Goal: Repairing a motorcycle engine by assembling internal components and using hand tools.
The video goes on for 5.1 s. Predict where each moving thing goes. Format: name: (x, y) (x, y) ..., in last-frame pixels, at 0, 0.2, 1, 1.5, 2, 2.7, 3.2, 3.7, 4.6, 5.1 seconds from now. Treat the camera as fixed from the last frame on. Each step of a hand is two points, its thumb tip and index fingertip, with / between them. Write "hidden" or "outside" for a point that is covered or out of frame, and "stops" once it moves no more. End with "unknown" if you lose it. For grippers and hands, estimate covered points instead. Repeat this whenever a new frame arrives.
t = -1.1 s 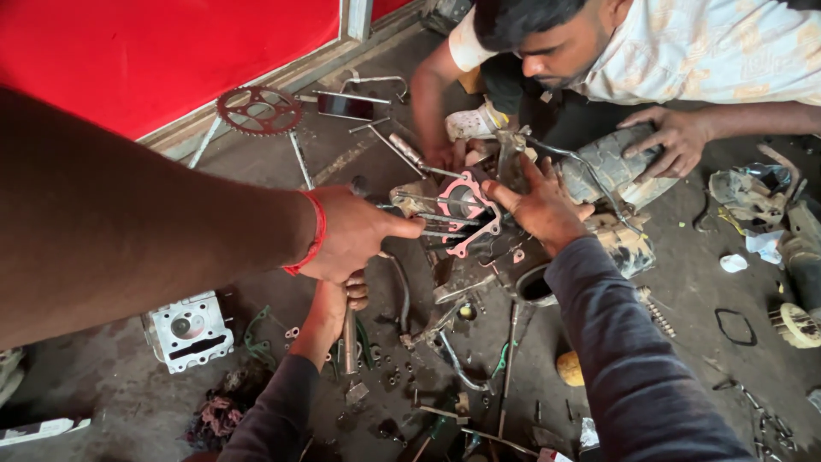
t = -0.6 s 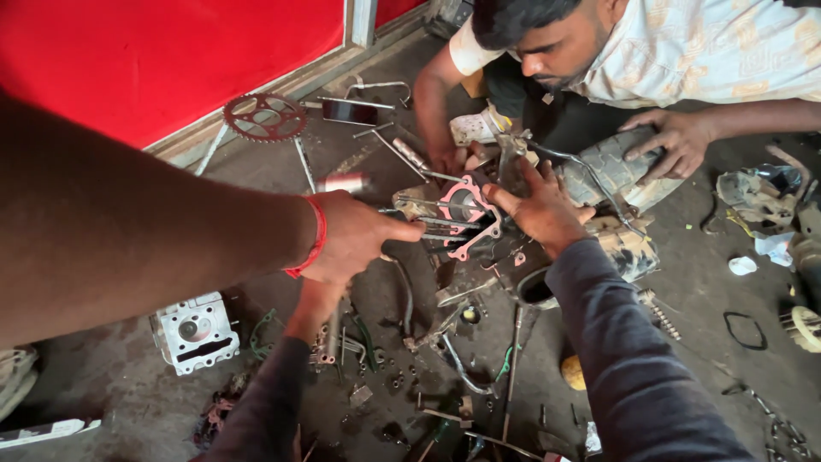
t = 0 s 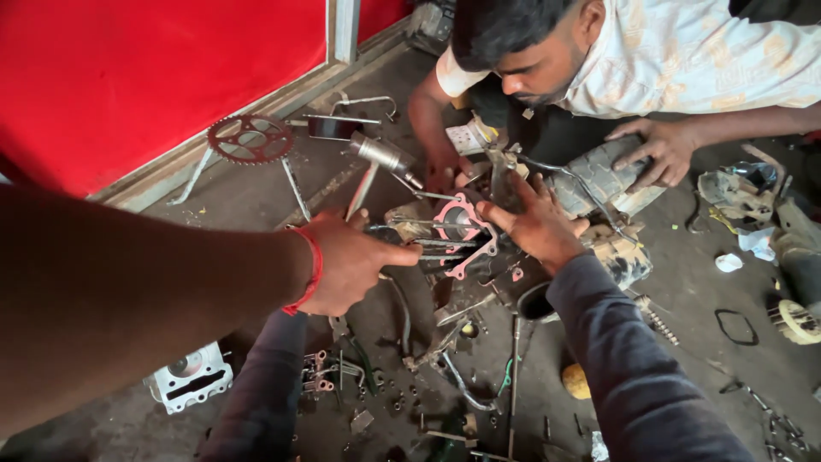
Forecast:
steel hammer with cylindrical head: (376, 159) (377, 158) (420, 155) stops
left hand: (315, 244)/(319, 258) (314, 249)/(357, 273) (373, 229)/(391, 227) (430, 269)/(438, 264) (437, 272)/(441, 262) (439, 283)/(437, 265) stops
right hand: (479, 211)/(513, 172) (476, 212)/(511, 174) (472, 209)/(505, 172) (469, 206)/(505, 193) (473, 205)/(508, 190) (470, 209)/(498, 195) (470, 211)/(506, 187) (471, 211)/(508, 192) (467, 209)/(498, 188) (465, 208)/(496, 191)

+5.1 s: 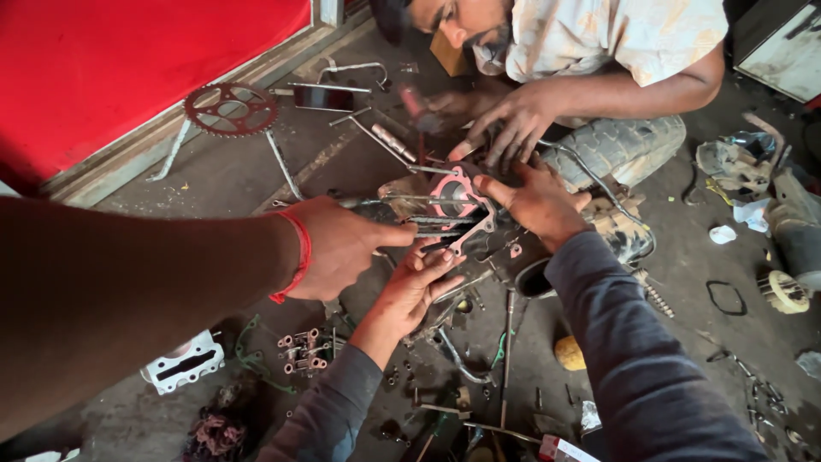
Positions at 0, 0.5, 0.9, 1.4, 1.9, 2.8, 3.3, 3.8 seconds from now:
left hand: (446, 260)/(442, 242) (449, 259)/(445, 241) (442, 256)/(442, 239) (442, 250)/(434, 226) (453, 243)/(442, 228) (450, 239)/(445, 229) (456, 243)/(447, 230) (459, 245)/(446, 223)
right hand: (476, 184)/(508, 167) (477, 184)/(511, 163) (480, 180)/(511, 165) (484, 178)/(503, 167) (485, 174)/(504, 161) (490, 172)/(494, 165) stops

